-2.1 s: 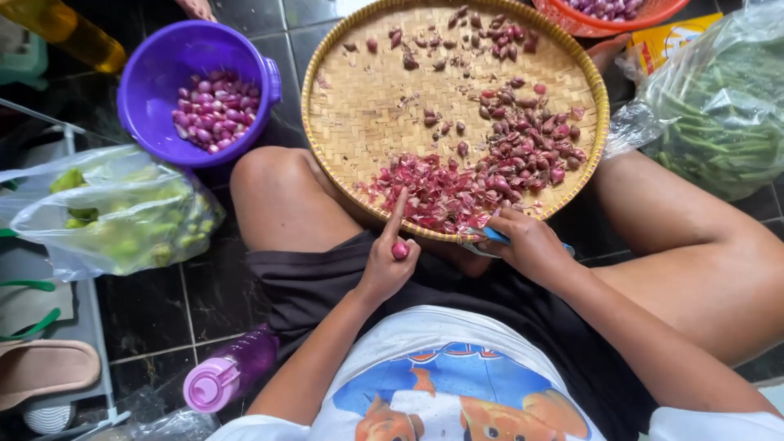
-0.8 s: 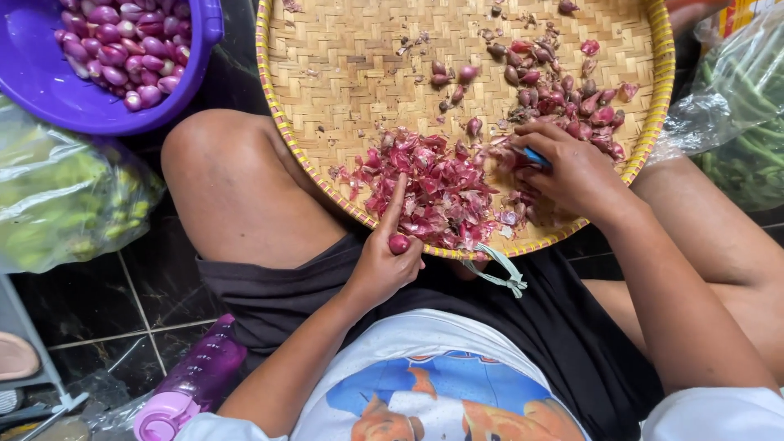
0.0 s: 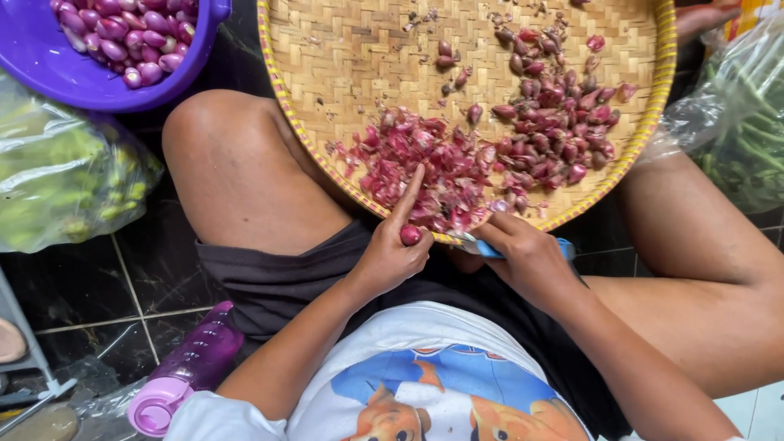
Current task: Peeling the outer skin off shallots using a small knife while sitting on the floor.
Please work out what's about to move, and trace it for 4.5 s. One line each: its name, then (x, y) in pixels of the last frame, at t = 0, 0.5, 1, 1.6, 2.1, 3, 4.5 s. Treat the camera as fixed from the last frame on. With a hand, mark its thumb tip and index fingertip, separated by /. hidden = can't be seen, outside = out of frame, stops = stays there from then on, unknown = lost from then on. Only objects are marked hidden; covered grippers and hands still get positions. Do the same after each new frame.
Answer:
small blue-handled knife: (485, 247) (439, 216) (501, 212) (515, 217) (490, 232) (488, 252) (495, 262)
purple-red shallot: (410, 234) (386, 220) (420, 195) (451, 209) (445, 221) (456, 225) (462, 235)
round woven bamboo tray: (466, 81) (453, 62) (417, 62) stops
left hand: (426, 231)/(419, 155) (408, 211)/(387, 133) (433, 187)/(398, 92) (465, 225)/(441, 110) (469, 236)/(439, 119) (473, 231)/(463, 132) (473, 242)/(477, 146)
right hand: (481, 257)/(474, 236) (431, 229)/(430, 215) (449, 211)/(443, 170) (456, 216)/(459, 183) (432, 226)/(448, 204) (474, 256)/(474, 215) (474, 265)/(473, 233)

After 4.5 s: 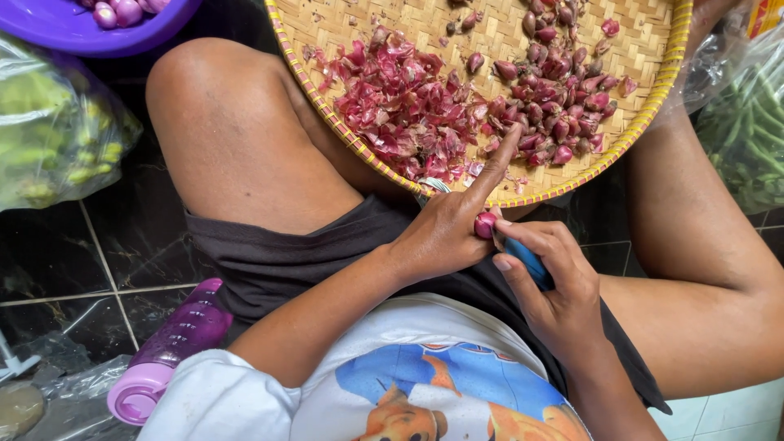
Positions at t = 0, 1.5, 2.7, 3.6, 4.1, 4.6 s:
small blue-handled knife: (524, 257) (521, 260) (538, 282) (525, 273) (531, 267) (564, 252)
purple-red shallot: (486, 225) (492, 238) (499, 255) (496, 257) (500, 260) (498, 264)
left hand: (495, 233)/(514, 131) (499, 232)/(517, 143) (505, 255)/(535, 169) (507, 254)/(536, 164) (503, 264)/(542, 171) (503, 259)/(537, 170)
right hand: (500, 259)/(503, 226) (517, 271)/(515, 233) (543, 270)/(515, 252) (537, 278)/(514, 253) (541, 272)/(513, 240) (517, 261)/(508, 255)

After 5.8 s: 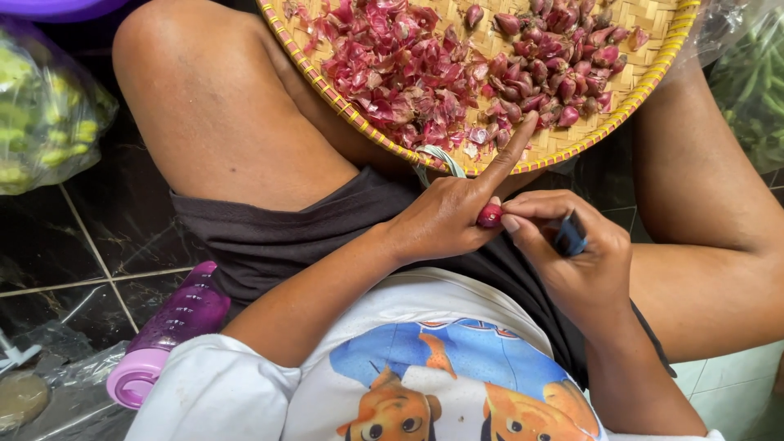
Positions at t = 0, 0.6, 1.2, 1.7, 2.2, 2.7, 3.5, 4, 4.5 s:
small blue-handled knife: (570, 235) (579, 215) (576, 201) (531, 229) (540, 236) (550, 230) (567, 220) (589, 213) (568, 209)
purple-red shallot: (490, 217) (497, 199) (485, 202) (481, 200) (486, 213) (493, 215) (491, 198) (495, 191) (507, 182)
left hand: (503, 224)/(527, 121) (502, 208)/(516, 107) (499, 210)/(515, 109) (502, 211)/(513, 103) (492, 224)/(525, 114) (514, 207)/(533, 106) (506, 219)/(531, 100) (507, 196)/(537, 91) (507, 197)/(550, 97)
right hand: (508, 218)/(510, 216) (517, 204)/(520, 198) (526, 185)/(526, 177) (515, 236)/(500, 190) (514, 241)/(500, 203) (539, 188)/(529, 164) (498, 220)/(509, 185) (544, 186)/(553, 145) (519, 188)/(525, 164)

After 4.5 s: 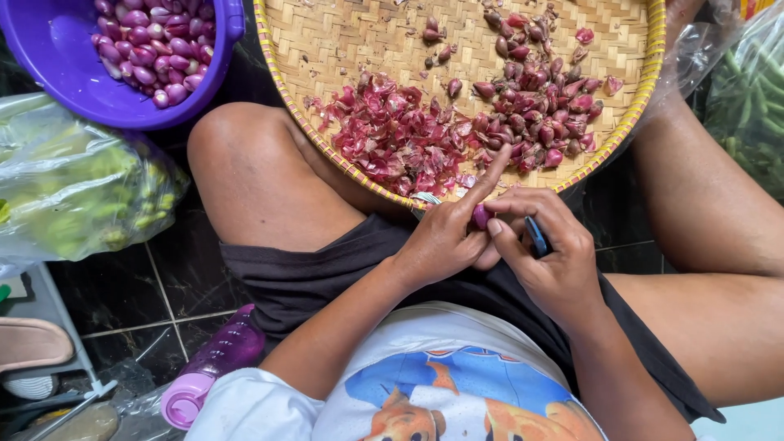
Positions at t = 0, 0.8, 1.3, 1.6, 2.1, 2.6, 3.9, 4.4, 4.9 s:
small blue-handled knife: (535, 236) (516, 259) (516, 255) (525, 264) (536, 268) (538, 269) (526, 258) (523, 266) (546, 238)
purple-red shallot: (481, 217) (484, 224) (483, 225) (487, 229) (492, 235) (492, 237) (484, 231) stops
left hand: (489, 231)/(507, 145) (490, 236)/(517, 165) (492, 240)/(514, 164) (496, 240)/(525, 161) (499, 245)/(530, 169) (498, 247)/(526, 176) (498, 247)/(508, 162) (492, 250)/(508, 169) (498, 239)/(510, 163)
right hand: (491, 220)/(492, 200) (498, 253)/(504, 211) (501, 249)/(501, 215) (498, 258)/(505, 215) (507, 265)/(508, 230) (507, 261)/(505, 231) (490, 235)/(495, 230) (483, 248)/(503, 226) (506, 218)/(511, 218)

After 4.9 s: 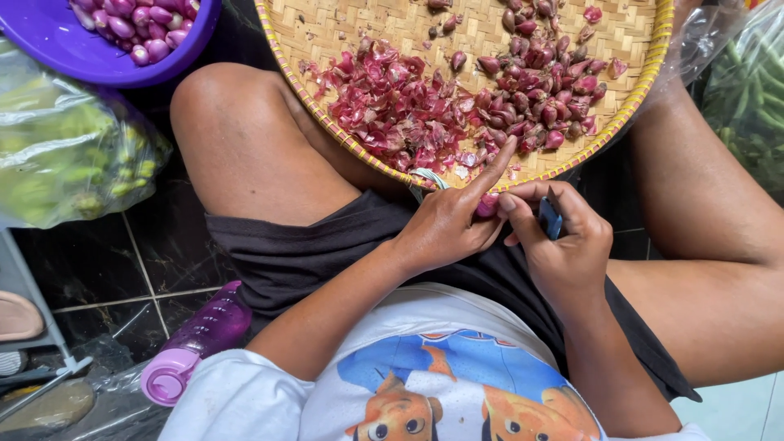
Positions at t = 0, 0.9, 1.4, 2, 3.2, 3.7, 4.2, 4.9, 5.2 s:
small blue-handled knife: (550, 217) (552, 208) (550, 220) (561, 232) (526, 261) (535, 255) (544, 241) (540, 231) (529, 223)
purple-red shallot: (486, 205) (487, 206) (482, 204) (484, 215) (488, 230) (489, 232) (490, 235) (488, 234) (483, 231)
left hand: (498, 217)/(516, 139) (491, 219)/(515, 143) (493, 225)/(515, 136) (506, 217)/(531, 201) (484, 246)/(491, 254) (497, 243)/(485, 250) (495, 245)/(487, 250) (487, 242)/(480, 249) (483, 234)/(469, 241)
right hand: (510, 195)/(515, 195) (507, 191)/(512, 191) (491, 221)/(509, 183) (535, 215)/(521, 172) (505, 268)/(499, 229) (513, 256)/(506, 227) (500, 237)/(503, 224) (501, 215)/(499, 207) (493, 211)/(486, 200)

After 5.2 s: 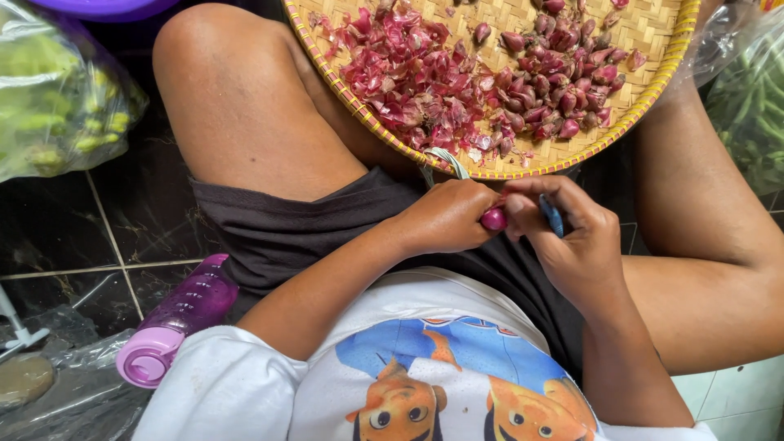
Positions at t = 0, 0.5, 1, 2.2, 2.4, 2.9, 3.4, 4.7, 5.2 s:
small blue-handled knife: (551, 216) (538, 236) (538, 219) outside (639, 26) (591, 97) (589, 65) (598, 95) (594, 113)
round woven bamboo tray: (491, 37) (491, 37) (491, 37) (478, 6) (478, 10) (483, 9) (480, 6) (480, 11) (481, 5)
left hand: (492, 222)/(479, 228) (496, 220)/(486, 224) (496, 218)/(499, 226) (461, 176)/(498, 158) (471, 174)/(498, 142) (466, 169)/(474, 117) (467, 170)/(476, 119) (472, 174)/(492, 128) (467, 181)/(497, 154)
right hand: (513, 200)/(507, 189) (497, 230)/(499, 216) (500, 210)/(501, 217) outside (585, 32)/(571, 25) (560, 109)/(577, 96) (568, 76)/(572, 66) (567, 102)/(567, 91) (575, 122)/(583, 109)

